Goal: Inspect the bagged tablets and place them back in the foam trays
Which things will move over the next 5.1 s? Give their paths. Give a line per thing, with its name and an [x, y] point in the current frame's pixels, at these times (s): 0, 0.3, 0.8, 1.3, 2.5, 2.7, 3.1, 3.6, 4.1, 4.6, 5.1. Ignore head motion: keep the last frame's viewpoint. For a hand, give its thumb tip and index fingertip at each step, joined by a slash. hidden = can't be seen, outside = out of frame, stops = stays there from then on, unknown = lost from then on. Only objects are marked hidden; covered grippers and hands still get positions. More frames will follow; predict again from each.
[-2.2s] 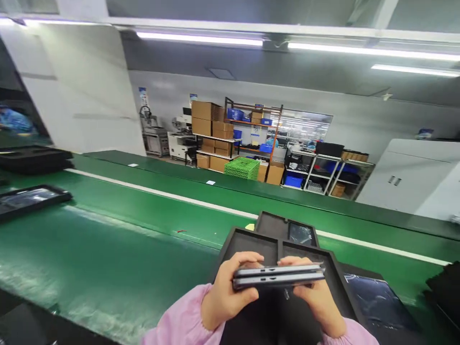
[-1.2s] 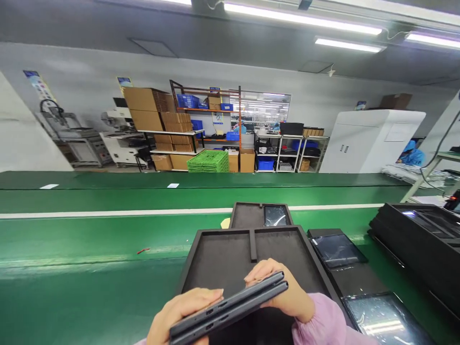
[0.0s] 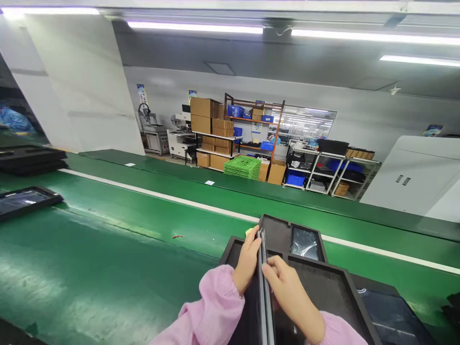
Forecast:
pair of bagged tablets: [264, 292] [259, 282] [259, 281] [261, 286] [263, 321] [266, 323] [267, 306] [269, 301] [271, 304] [272, 300] [281, 300]
left hand: [258, 239]/[259, 229] [256, 239]/[258, 232] [257, 241]/[259, 232] [258, 247]/[261, 231] [252, 295]/[252, 270] [255, 295]/[254, 269] [261, 313]/[258, 299] [264, 298]/[258, 296] [263, 315]/[258, 303] [267, 310]/[261, 304] [279, 272]/[280, 255]
right hand: [264, 266]/[261, 268] [259, 238]/[258, 234] [260, 239]/[260, 236] [261, 245]/[260, 234] [269, 291]/[268, 268] [271, 289]/[273, 266] [274, 290]/[277, 267] [276, 293]/[278, 269] [278, 291]/[279, 268] [279, 291]/[279, 268] [288, 294]/[285, 273]

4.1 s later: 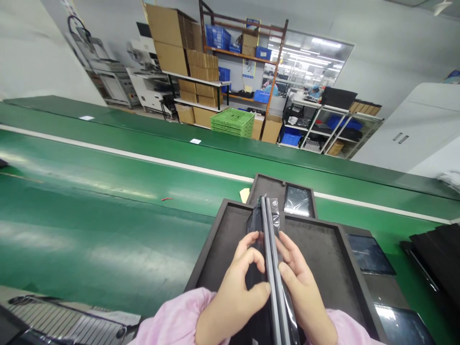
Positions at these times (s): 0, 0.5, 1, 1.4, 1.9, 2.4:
pair of bagged tablets: [272, 272] [273, 268] [282, 266] [292, 257] [296, 265] [297, 267]
left hand: [263, 282]/[258, 272] [268, 278]/[260, 273] [280, 239]/[282, 220] [287, 240]/[292, 223] [292, 242]/[297, 225] [292, 242]/[299, 226]
right hand: [280, 260]/[280, 234] [281, 260]/[280, 235] [292, 262]/[286, 238] [304, 259]/[296, 238] [299, 280]/[296, 245] [302, 285]/[298, 244]

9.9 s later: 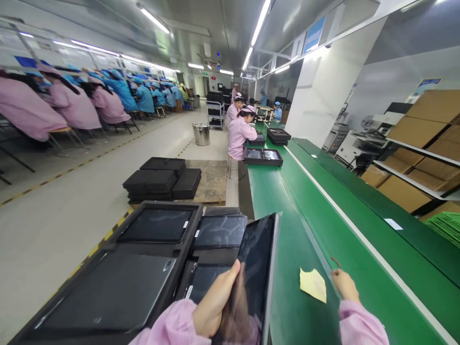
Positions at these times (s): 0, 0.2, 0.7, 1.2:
bagged black tablet: [252, 283] [263, 292] [257, 304] [248, 332]
left hand: [241, 259]/[252, 274] [245, 267]/[253, 277] [240, 280]/[242, 284] [236, 294]/[239, 299]

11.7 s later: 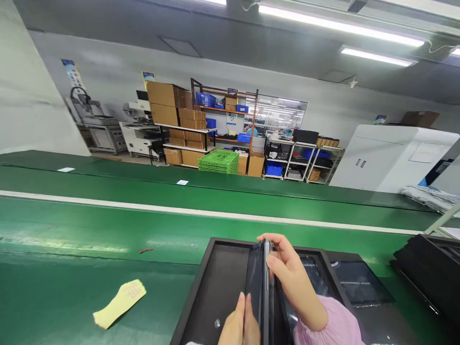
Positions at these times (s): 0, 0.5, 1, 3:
bagged black tablet: [261, 295] [261, 307] [258, 325] [271, 318]
right hand: [266, 259]/[261, 241] [266, 269]/[262, 242] [264, 282]/[265, 237] [296, 292]/[291, 276]

